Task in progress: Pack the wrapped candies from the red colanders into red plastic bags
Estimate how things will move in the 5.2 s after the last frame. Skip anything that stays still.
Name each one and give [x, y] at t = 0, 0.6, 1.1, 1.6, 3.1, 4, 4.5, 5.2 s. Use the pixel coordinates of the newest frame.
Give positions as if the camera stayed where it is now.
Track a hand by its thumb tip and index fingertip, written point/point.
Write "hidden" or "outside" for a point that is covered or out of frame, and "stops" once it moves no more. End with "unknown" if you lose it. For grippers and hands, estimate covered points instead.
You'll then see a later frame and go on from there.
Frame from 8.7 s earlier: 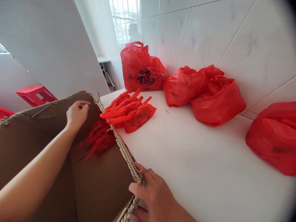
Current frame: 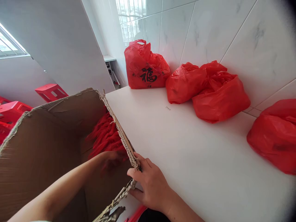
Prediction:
right hand: [127, 194]/[127, 175] [131, 188]/[122, 170] [263, 211]/[244, 183] outside unknown

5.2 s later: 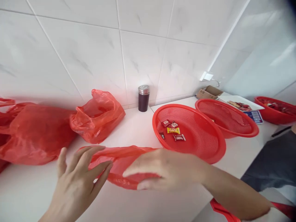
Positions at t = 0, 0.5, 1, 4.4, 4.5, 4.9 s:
red plastic bag: [123, 165] [140, 173] [155, 177] [118, 190] [117, 182] [105, 177]
yellow wrapped candy: [173, 130] [170, 128] [170, 119] hidden hidden hidden
left hand: [105, 166]/[108, 163] [116, 177]/[121, 168] [116, 189]/[126, 174] [116, 158]/[110, 147] [111, 147]/[104, 153] [67, 141]/[79, 151]
right hand: [140, 183]/[125, 171] [175, 134]/[165, 121] [173, 124]/[169, 122] [74, 150]/[56, 147] [80, 143]/[63, 136] [136, 161]/[139, 161]

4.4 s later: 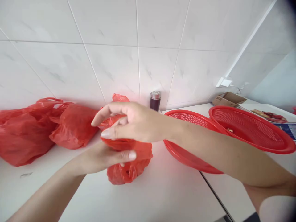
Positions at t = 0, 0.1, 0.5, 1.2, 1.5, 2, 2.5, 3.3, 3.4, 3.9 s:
red plastic bag: [129, 163] [129, 159] [118, 163] [113, 169] [122, 170] [127, 154] [128, 154] [131, 147] stops
left hand: [129, 144]/[125, 136] [126, 136]/[120, 140] [97, 129]/[103, 137] [114, 140]/[118, 146] [112, 152]/[121, 149] [99, 154]/[106, 155] [117, 144]/[120, 145] [119, 144]/[115, 144] [119, 144]/[115, 145] [124, 141]/[121, 142]
right hand: [108, 128]/[100, 124] [110, 125]/[102, 119] [144, 157]/[146, 158] [117, 168]/[121, 164] [126, 136]/[124, 136] [139, 134]/[139, 138] [134, 140]/[133, 139] [141, 134]/[142, 132] [135, 140]/[139, 135] [138, 140]/[137, 141]

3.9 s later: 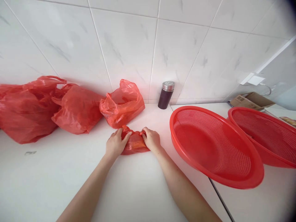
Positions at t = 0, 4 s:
left hand: [129, 133]/[125, 133] [89, 122]/[89, 115]
right hand: [143, 134]/[141, 134] [161, 205]/[154, 199]

